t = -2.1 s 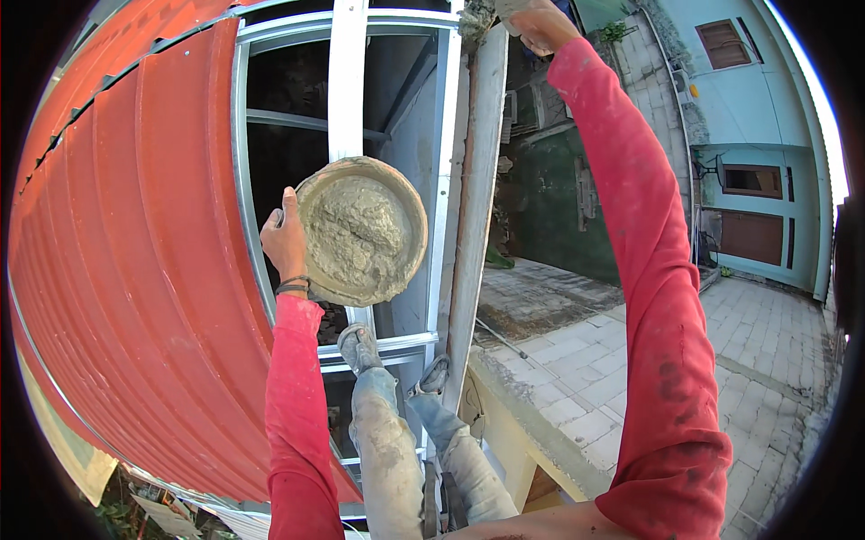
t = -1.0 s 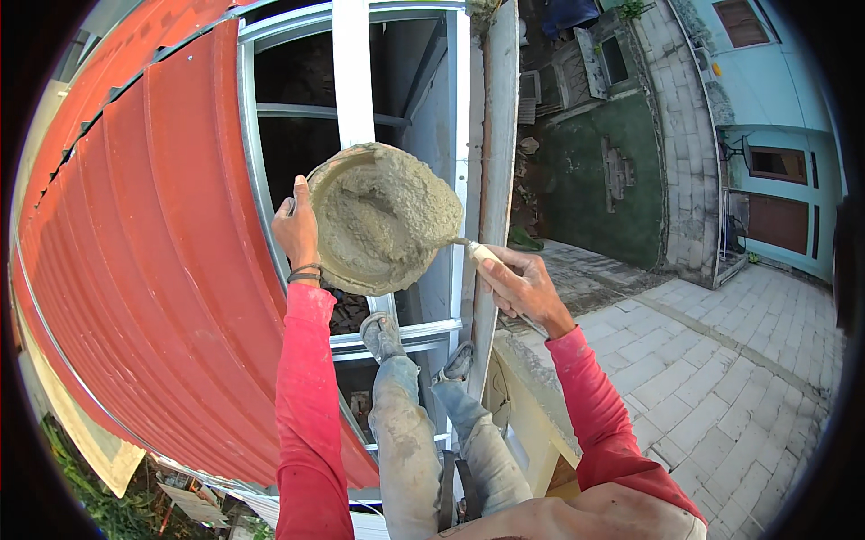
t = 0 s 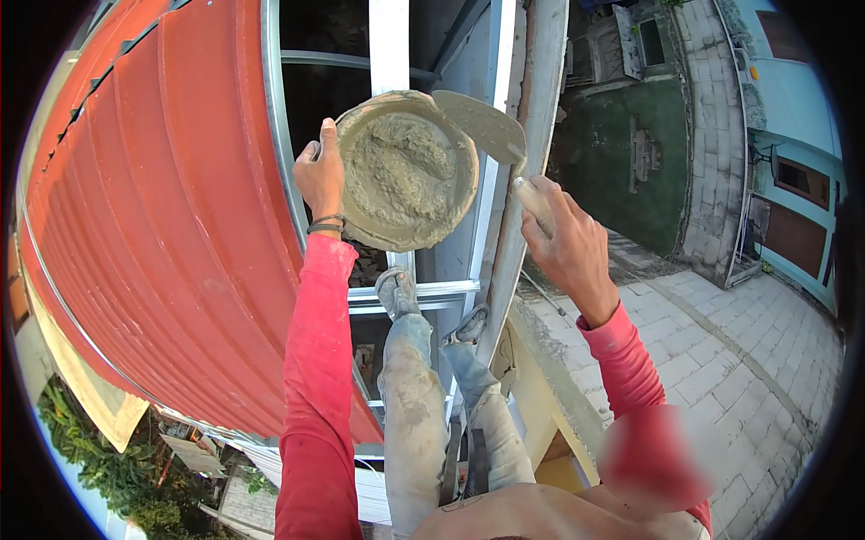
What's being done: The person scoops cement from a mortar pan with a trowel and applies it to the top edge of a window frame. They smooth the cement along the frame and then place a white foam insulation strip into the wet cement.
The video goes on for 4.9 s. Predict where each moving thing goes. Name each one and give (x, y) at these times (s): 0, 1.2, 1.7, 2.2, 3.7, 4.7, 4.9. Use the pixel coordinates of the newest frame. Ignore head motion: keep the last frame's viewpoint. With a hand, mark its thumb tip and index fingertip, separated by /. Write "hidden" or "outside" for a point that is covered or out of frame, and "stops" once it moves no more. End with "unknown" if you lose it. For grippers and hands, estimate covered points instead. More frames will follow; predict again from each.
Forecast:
round mortar bucket: (404, 170) (386, 171) (386, 172) (393, 171) (399, 173) (393, 170) (390, 173)
trowel with wooden handle: (511, 159) (516, 138) (547, 89) (439, 210) (452, 183) (538, 135) (550, 158)
left hand: (328, 121)/(310, 147) (315, 124)/(307, 147) (308, 129)/(315, 147) (325, 117)/(304, 142) (337, 118)/(325, 142) (327, 118)/(331, 135) (323, 120)/(326, 137)
right hand: (529, 215)/(540, 179) (534, 186)/(520, 184) (532, 139)/(555, 125) (448, 221)/(453, 217) (464, 228)/(476, 207) (523, 164)/(537, 164) (525, 205)/(548, 196)

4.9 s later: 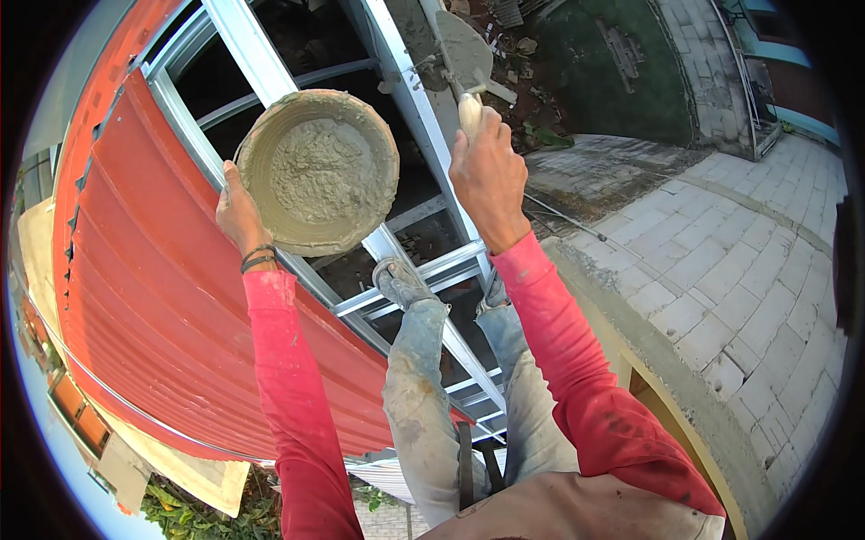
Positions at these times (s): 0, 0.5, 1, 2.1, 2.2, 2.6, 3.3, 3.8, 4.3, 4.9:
round mortar bucket: (319, 173) (327, 171) (320, 175) (342, 180) (344, 180) (345, 223) (374, 232) (360, 233) (353, 236) (375, 236)
trowel with wooden handle: (466, 78) (383, 188) (454, 175) (385, 213) (389, 217) (476, 208) (444, 207) (408, 252) (492, 225) (450, 204)
left hand: (228, 160)/(247, 170) (242, 150)/(260, 168) (232, 163)/(247, 170) (263, 177)/(282, 189) (257, 185)/(278, 191) (266, 247)/(273, 240) (305, 234)/(320, 266) (284, 256)/(296, 251) (278, 262)/(282, 256) (309, 244)/(324, 270)
right hand: (464, 142)/(486, 121) (393, 202)/(402, 188) (475, 222)/(482, 205) (414, 231)/(421, 225) (417, 237)/(422, 230) (485, 250)/(493, 237) (473, 255)/(477, 231) (440, 273)/(437, 257) (495, 266)/(504, 248) (478, 263)/(478, 240)

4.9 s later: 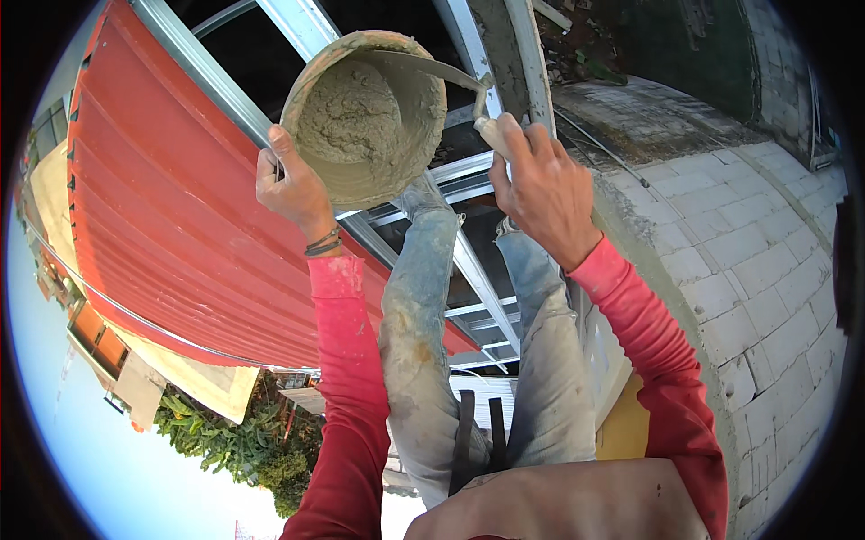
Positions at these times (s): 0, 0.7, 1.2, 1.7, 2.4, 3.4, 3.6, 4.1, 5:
round mortar bucket: (364, 120) (346, 129) (350, 126) (398, 130) (451, 124) (502, 136) (489, 115) (529, 103) (393, 102)
trowel with wooden handle: (470, 86) (452, 152) (533, 177) (471, 121) (509, 201) (524, 148) (515, 158) (510, 173) hidden
left hand: (271, 131)/(296, 165) (246, 154)/(262, 150) (245, 151)/(259, 147) (337, 119)/(327, 175) (370, 85)/(364, 141) (482, 100)/(431, 137) (447, 71)/(406, 124) (501, 101)/(435, 148) (324, 123)/(340, 165)
right hand: (503, 167)/(505, 137) (485, 201)/(489, 177) (523, 201)/(539, 186) (493, 166)/(503, 136) (531, 254)/(536, 231) (518, 214)/(530, 175) (531, 213)/(536, 172) (529, 221)/(527, 186) unknown

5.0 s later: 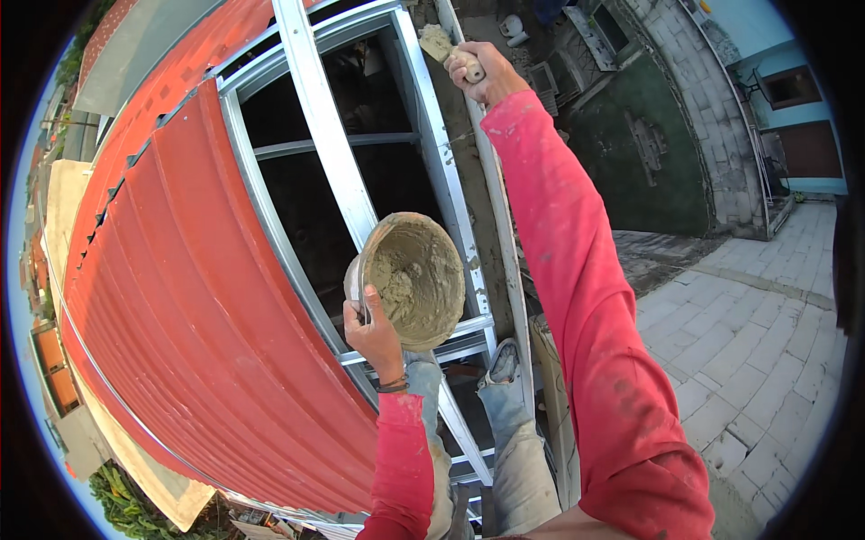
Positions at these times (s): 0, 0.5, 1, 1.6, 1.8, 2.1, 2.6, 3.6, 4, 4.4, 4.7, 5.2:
round mortar bucket: (408, 281) (403, 280) (468, 286) (457, 306) (424, 287) (416, 284) (453, 292) (475, 305) (439, 283) (447, 277) (463, 281) (489, 299)
trowel with wooden handle: (450, 55) (512, 275) (490, 285) (460, 346) (477, 311) (488, 266) (463, 286) (462, 344) (512, 354) (498, 335) (523, 347) (495, 298)
left hand: (365, 288)/(369, 319) (361, 277)/(358, 272) (446, 281)/(435, 267) (404, 289)/(414, 294) (359, 290)/(370, 285) (354, 287)/(367, 284) (415, 277)/(408, 272) (431, 270)/(435, 274) (403, 257)/(393, 252) (405, 251)/(400, 248) (424, 252)/(427, 265) (443, 258)/(449, 263)
right hand: (456, 47)/(451, 57) (514, 320)/(517, 307) (504, 319)/(508, 305) (481, 378)/(474, 362) (501, 351)/(492, 334) (479, 286)/(493, 264) (484, 348)/(479, 319) (485, 376)/(466, 367) (525, 385)/(514, 377) (503, 349)/(493, 349) (519, 384)/(524, 361) (499, 359)/(501, 337)

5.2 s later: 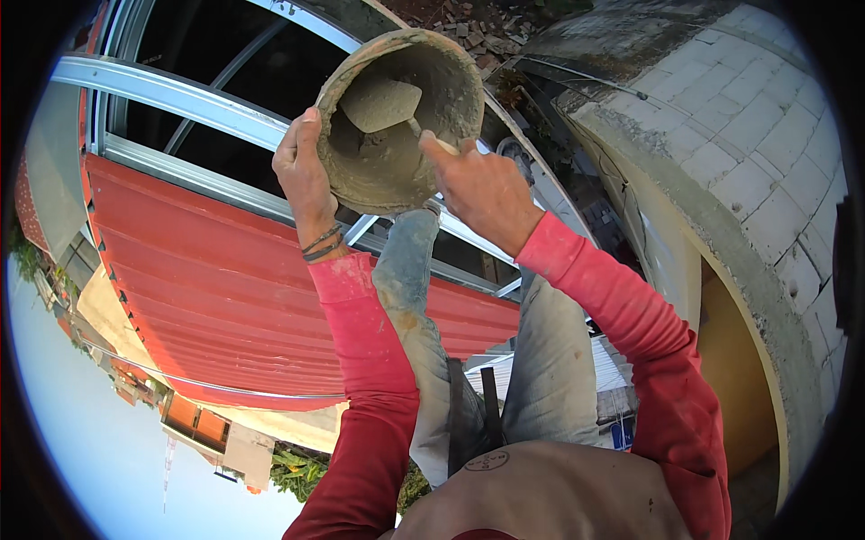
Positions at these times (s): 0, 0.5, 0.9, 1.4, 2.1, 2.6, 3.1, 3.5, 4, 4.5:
round mortar bucket: (396, 120) (386, 118) (375, 115) (319, 89) (333, 101) (302, 159) (331, 127) (357, 128) (342, 116) (255, 115)
trowel with wooden handle: (403, 116) (414, 148) (409, 88) (411, 48) (394, 173) (494, 148) (459, 182) (385, 132) (389, 146) (352, 80)
left hand: (298, 115)/(321, 111) (301, 111)/(317, 106) (296, 105)/(310, 100) (255, 92)/(269, 82) (187, 149)/(218, 117) (223, 185)/(238, 171) (250, 152)/(271, 147) (252, 140)/(277, 126) (258, 127)/(286, 126) (85, 210)/(154, 93)
right hand: (446, 190)/(437, 161) (472, 169)/(439, 143) (462, 155)/(447, 123) (434, 89)/(436, 53) (432, 218)/(417, 191) (511, 170)/(496, 170) (463, 226)/(461, 208) (415, 183)/(415, 156) (434, 180)/(424, 148) (383, 109)/(383, 96)

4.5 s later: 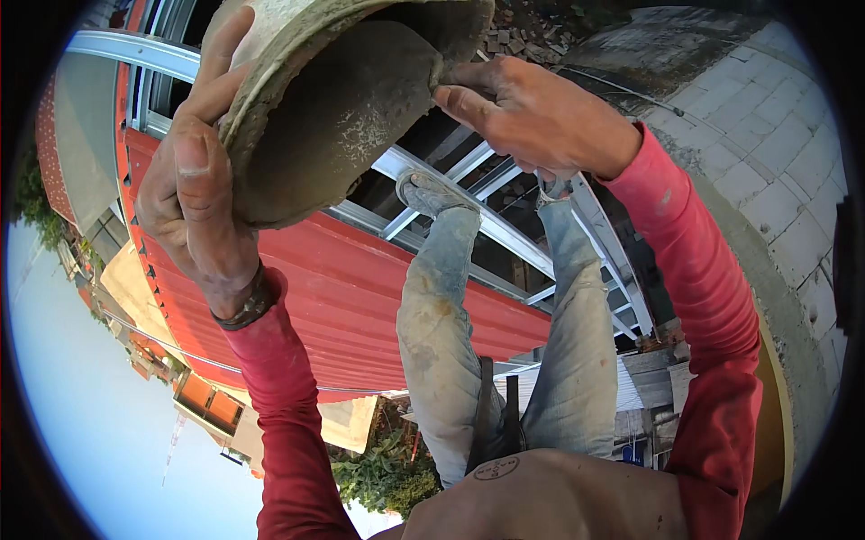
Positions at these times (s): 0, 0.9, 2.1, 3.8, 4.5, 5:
round mortar bucket: (338, 92) (328, 189) (555, 150) (602, 270) (592, 11) (337, 95)
trowel with wooden handle: (416, 74) (518, 174) (640, 192) (608, 310) (670, 102) (394, 55)
left hand: (157, 151)/(231, 60) (250, 228)/(264, 208) (432, 261)/(461, 249) (367, 18)/(362, 33) (391, 15)/(389, 23) (406, 19)/(384, 25)
right hand: (446, 104)/(444, 93) (539, 190)/(520, 185) (626, 187)/(622, 181) (607, 290)/(616, 297) (661, 59)/(677, 43) (343, 42)/(339, 34)

